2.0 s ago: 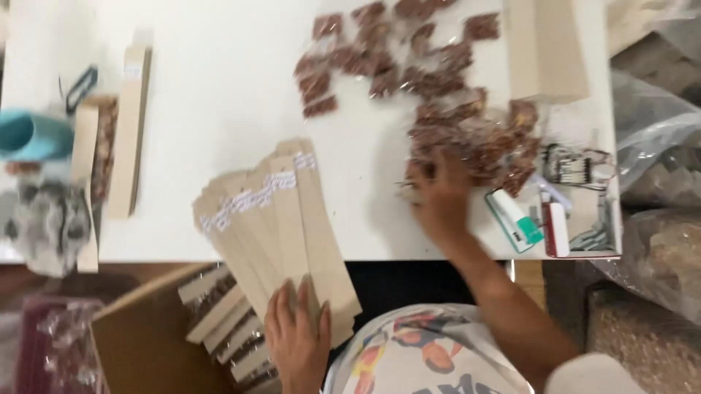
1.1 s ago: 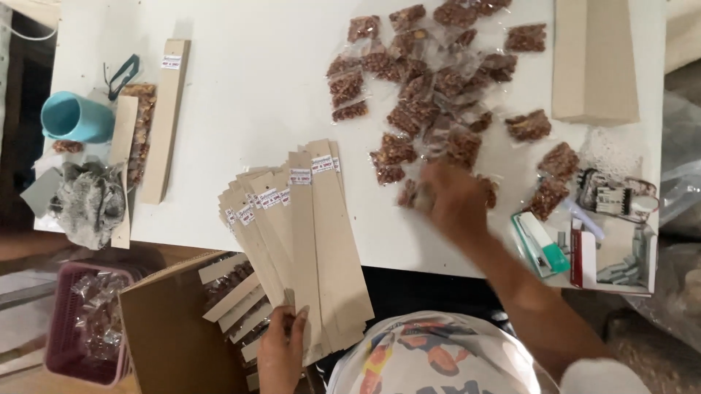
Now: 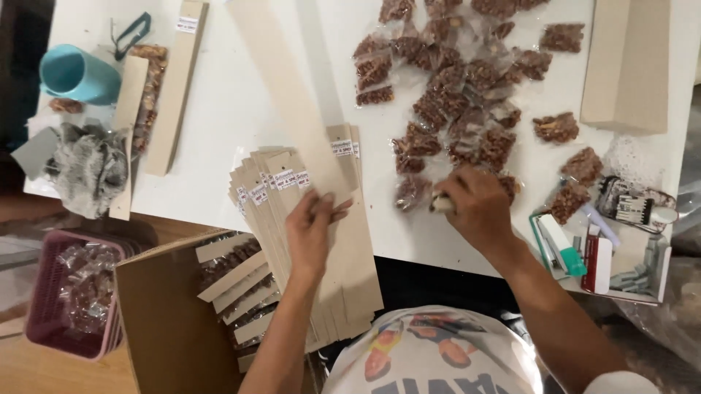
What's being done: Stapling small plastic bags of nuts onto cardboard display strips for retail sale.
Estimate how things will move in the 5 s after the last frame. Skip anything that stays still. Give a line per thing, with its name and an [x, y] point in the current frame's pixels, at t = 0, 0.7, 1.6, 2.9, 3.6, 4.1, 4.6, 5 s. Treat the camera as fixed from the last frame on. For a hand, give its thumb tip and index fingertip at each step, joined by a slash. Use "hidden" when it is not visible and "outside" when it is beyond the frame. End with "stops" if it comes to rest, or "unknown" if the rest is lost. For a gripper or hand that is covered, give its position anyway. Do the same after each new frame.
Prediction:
beige metal stapler: [442, 202] [439, 147] [408, 176] [429, 138] [473, 155] [420, 156] [421, 141] [388, 146]
labelled cardboard strip: [287, 93] [377, 69] [328, 83] [429, 76] [338, 88] [382, 85] [395, 89] [321, 113]
small bag of nuts: [412, 194] [398, 197] [368, 203] hidden [385, 207] [401, 211] [396, 207] [383, 216]
small bag of nuts: [410, 162] hidden [403, 153] hidden [381, 190] [380, 195] [379, 199] [378, 203]
small bag of nuts: [418, 142] [418, 142] [418, 142] [418, 142] [418, 142] [400, 187] [397, 190] [375, 187]
left hand: [328, 198]/[330, 198] [391, 171]/[396, 158] [361, 191]/[370, 190] [415, 185]/[414, 175] [366, 171]/[355, 165] [369, 170]/[389, 170] [385, 175]/[401, 192] [351, 176]/[340, 169]
right hand: [445, 193]/[442, 191] [406, 152]/[413, 136] [414, 159]/[419, 160] [453, 94]/[411, 129] [480, 171]/[489, 150] [405, 164]/[416, 156] [422, 92]/[393, 110] [380, 152]/[404, 130]

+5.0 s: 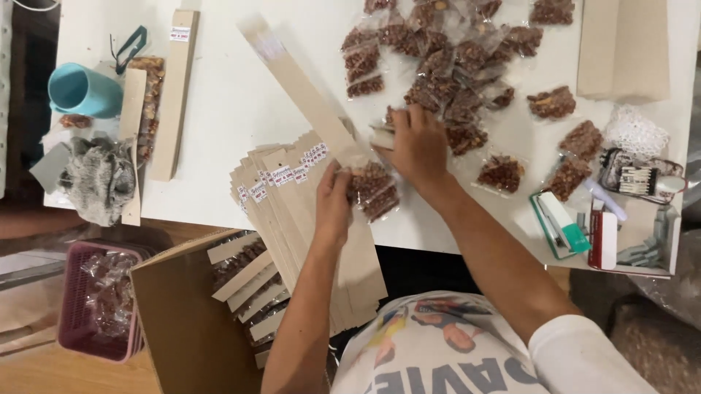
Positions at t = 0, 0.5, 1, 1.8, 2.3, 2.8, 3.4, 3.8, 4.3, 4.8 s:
beige metal stapler: [383, 138] [393, 198] [402, 129] [405, 196] [414, 110] [446, 131] [411, 133] [393, 143] [409, 128] [403, 113]
labelled cardboard strip: [312, 109] [353, 95] [375, 93] [368, 101] [371, 102] [371, 110] [383, 109] [378, 111] [375, 110] [385, 112]
small bag of nuts: [382, 207] [390, 212] [394, 208] [407, 215] [397, 219] [394, 221] [392, 219] [394, 222] [393, 223] [405, 213]
small bag of nuts: [378, 195] hidden hidden hidden [394, 206] [392, 209] [392, 209] [393, 211] [392, 210] hidden
small bag of nuts: [372, 180] hidden hidden hidden [392, 194] [389, 197] [391, 197] [392, 199] [391, 198] hidden
left hand: [347, 169]/[337, 163] [359, 157]/[368, 162] [382, 167]/[387, 170] [353, 141]/[376, 150] [380, 154]/[380, 173] [369, 157]/[367, 148] [363, 150]/[376, 146] [374, 150]/[382, 151] [374, 151]/[379, 150] [385, 167]/[387, 161]
right hand: [376, 145]/[397, 120] [380, 176]/[386, 178] [394, 79]/[395, 88] [390, 171]/[397, 173] [402, 91]/[392, 106] [402, 149]/[409, 151] [400, 137]/[408, 134] [386, 149]/[394, 136] [395, 132]/[407, 120] [404, 77]/[373, 93]

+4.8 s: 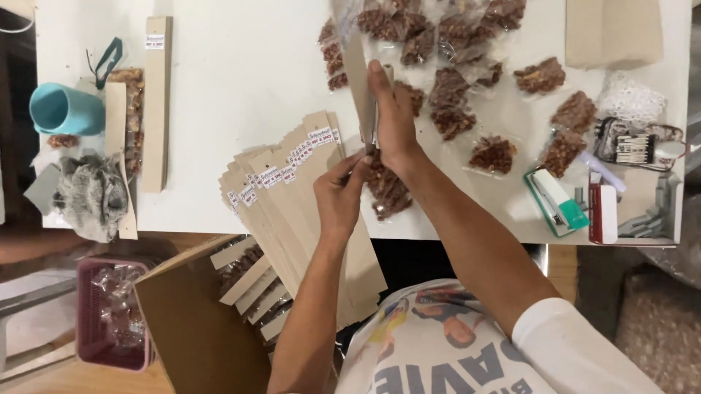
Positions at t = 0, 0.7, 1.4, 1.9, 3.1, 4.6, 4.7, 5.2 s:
beige metal stapler: [378, 104] [380, 189] [400, 126] [535, 150] [440, 107] [407, 79] [410, 79] [380, 112]
labelled cardboard strip: [363, 104] [356, 98] [364, 115] [452, 146] [398, 124] [371, 107] [373, 111] [353, 108]
small bag of nuts: [393, 206] [396, 216] [419, 222] [471, 260] [442, 242] [413, 222] [417, 222] [394, 218]
small bag of nuts: [410, 98] [356, 156] hidden hidden hidden hidden hidden hidden
left hand: [367, 161]/[370, 154] [335, 130]/[360, 138] [370, 156]/[382, 161] [441, 192]/[438, 206] [400, 173]/[402, 185] [386, 162]/[395, 163] [385, 161]/[395, 163] [360, 148]/[370, 155]
right hand: [374, 67]/[347, 86] [365, 165]/[373, 164] [381, 138]/[433, 64] [653, 123]/[586, 97] [652, 193]/[666, 191] [392, 161]/[395, 159] [395, 150]/[403, 146] [403, 111]/[409, 108]

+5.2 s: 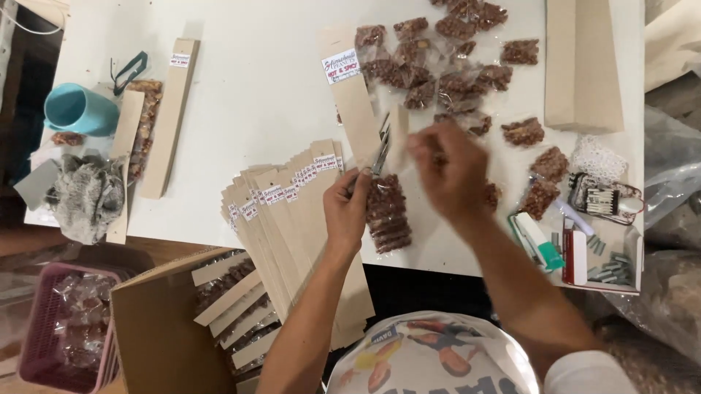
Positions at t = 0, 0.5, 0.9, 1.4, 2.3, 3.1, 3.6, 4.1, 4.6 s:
beige metal stapler: [390, 142] [436, 128] [412, 152] [475, 123] [425, 129] [461, 105] [409, 115] [438, 123] [454, 230]
labelled cardboard strip: [365, 137] [381, 143] [405, 142] [375, 150] [409, 148] [377, 155] [385, 160] [393, 166] [345, 170]
small bag of nuts: [392, 241] [396, 247] [410, 246] [411, 251] [421, 251] [413, 261] [414, 262] [432, 264] [424, 269]
left hand: [366, 173]/[375, 180] [377, 179]/[384, 184] [399, 190]/[404, 188] [371, 166]/[363, 163] [402, 175]/[412, 177] [367, 163]/[361, 156] [369, 159]/[381, 179] [394, 168]/[395, 167] [327, 149]/[315, 144]
right hand: [412, 143]/[416, 142] [405, 115]/[412, 118] [426, 117]/[401, 149] [441, 136]/[452, 125] [436, 100]/[400, 124] [415, 123]/[422, 133] [404, 98]/[387, 117] [408, 119]/[412, 126] [434, 243]/[423, 217]

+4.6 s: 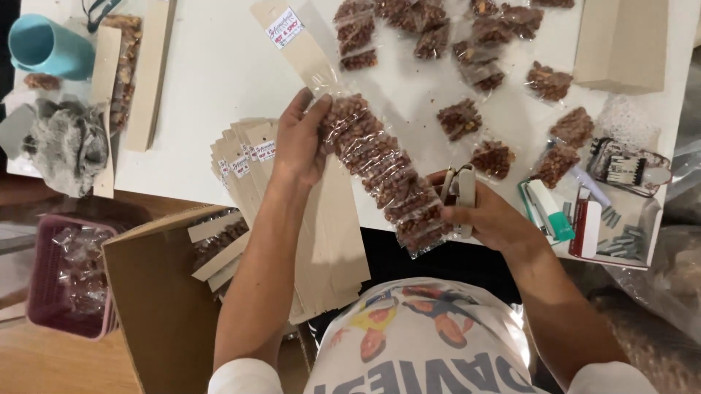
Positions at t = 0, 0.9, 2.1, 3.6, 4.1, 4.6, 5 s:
beige metal stapler: [461, 197] [427, 144] [442, 34] [431, 38] [487, 114] [498, 116] [496, 119]
labelled cardboard strip: [345, 126] [368, 116] [389, 124] [403, 136] [351, 174] [108, 327] [130, 330]
small bag of nuts: [425, 236] [424, 217] [419, 227] [423, 242] [411, 232] [213, 283] [184, 310]
left hand: [325, 101]/[314, 95] [356, 106]/[350, 99] [386, 96]/[389, 128] [384, 105]/[403, 104] [330, 164]/[340, 164] [46, 358]/[42, 347] [104, 347]/[120, 340]
right hand: [438, 210]/[428, 181] [398, 156]/[410, 144] [432, 7]/[413, 32] outside/[413, 21] [461, 140]/[486, 110] [498, 132]/[515, 106] [481, 124]/[497, 111]

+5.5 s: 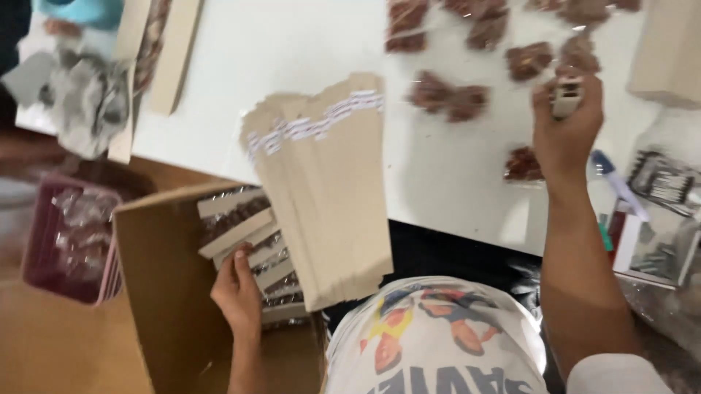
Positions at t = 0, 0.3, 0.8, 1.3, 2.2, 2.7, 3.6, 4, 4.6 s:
beige metal stapler: [565, 96] [504, 123] [405, 106] [393, 44] [416, 25] [434, 51] [422, 56] [437, 129] [429, 198]
labelled cardboard strip: [334, 202] [334, 202] [334, 202] [334, 202] [334, 202] [334, 202] [334, 202] [334, 202] [332, 162]
small bag of nuts: [466, 103] [451, 99] hidden hidden hidden hidden hidden hidden hidden
small bag of nuts: [405, 42] [405, 42] [405, 42] [391, 29] [398, 122] stops
left hand: [237, 255]/[249, 248] [353, 235]/[356, 206] [390, 228]/[374, 191] [410, 157]/[388, 120] [408, 153]/[389, 112] [408, 157]/[388, 119] [407, 158]/[387, 114] [395, 235]/[379, 195] [326, 228]/[320, 226]
right hand: [544, 87]/[558, 75] [504, 127]/[501, 112] [417, 109]/[400, 78] [407, 45]/[395, 19] [422, 32]/[415, 8] [454, 49]/[444, 42] [408, 73]/[393, 26] [443, 132]/[443, 108] [435, 182]/[433, 179]

